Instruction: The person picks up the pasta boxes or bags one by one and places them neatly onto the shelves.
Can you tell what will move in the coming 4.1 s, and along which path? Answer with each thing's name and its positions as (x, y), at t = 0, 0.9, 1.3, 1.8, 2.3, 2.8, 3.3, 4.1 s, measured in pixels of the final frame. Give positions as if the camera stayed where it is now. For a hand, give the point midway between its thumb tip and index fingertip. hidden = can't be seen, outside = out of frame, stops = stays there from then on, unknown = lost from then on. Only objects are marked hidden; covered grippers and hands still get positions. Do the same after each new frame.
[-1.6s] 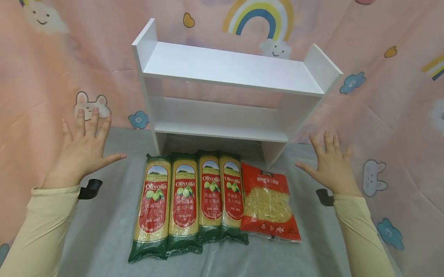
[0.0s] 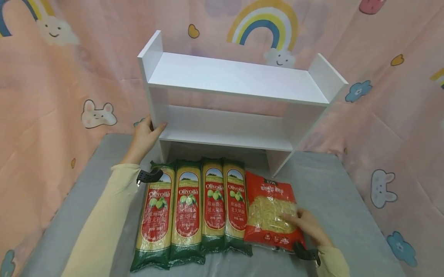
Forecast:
red bag of fusilli pasta: (272, 213) (272, 212) (273, 211) (271, 210) (269, 203) (267, 189) (268, 173) (264, 136)
right hand: (289, 212) (288, 208) (289, 205) (287, 201) (284, 196) (284, 183) (288, 165) (286, 126)

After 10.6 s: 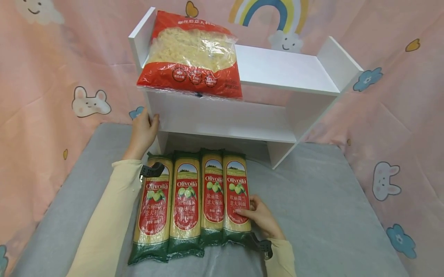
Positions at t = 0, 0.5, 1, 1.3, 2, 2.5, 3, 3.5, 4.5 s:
green Olivoila spaghetti pack: (237, 198) (238, 200) (238, 201) (239, 201) (240, 204) (240, 204) (241, 204) (240, 203) (252, 200)
right hand: (246, 204) (247, 200) (244, 203) (246, 203) (246, 206) (246, 206) (246, 203) (247, 203) (259, 200)

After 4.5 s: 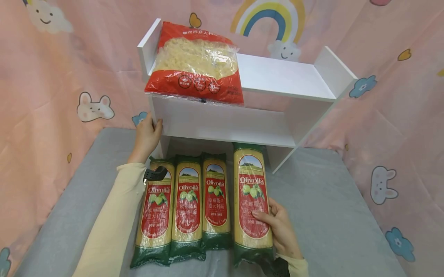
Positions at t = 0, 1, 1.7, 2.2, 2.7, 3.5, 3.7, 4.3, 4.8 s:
green Olivoila spaghetti pack: (253, 202) (263, 202) (272, 191) (279, 178) (282, 155) (280, 121) (279, 115) (275, 97) (270, 80)
right hand: (259, 202) (271, 205) (280, 196) (287, 186) (291, 166) (289, 124) (288, 118) (282, 100) (275, 80)

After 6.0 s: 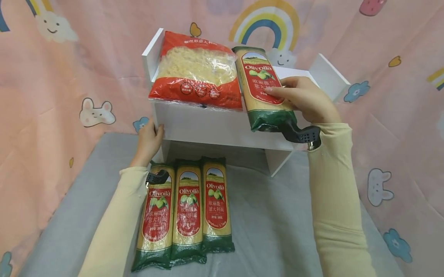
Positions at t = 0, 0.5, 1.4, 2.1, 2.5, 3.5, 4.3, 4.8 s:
right hand: (274, 90) (275, 89) (285, 129) (261, 172) (254, 185) (241, 202) (237, 205) (236, 205)

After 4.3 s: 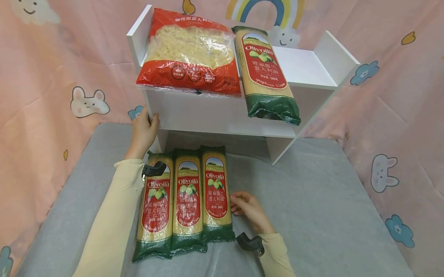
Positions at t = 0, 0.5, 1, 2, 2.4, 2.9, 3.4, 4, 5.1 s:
right hand: (237, 196) (237, 196) (236, 196) (229, 202) (226, 201) (223, 203) (224, 202) stops

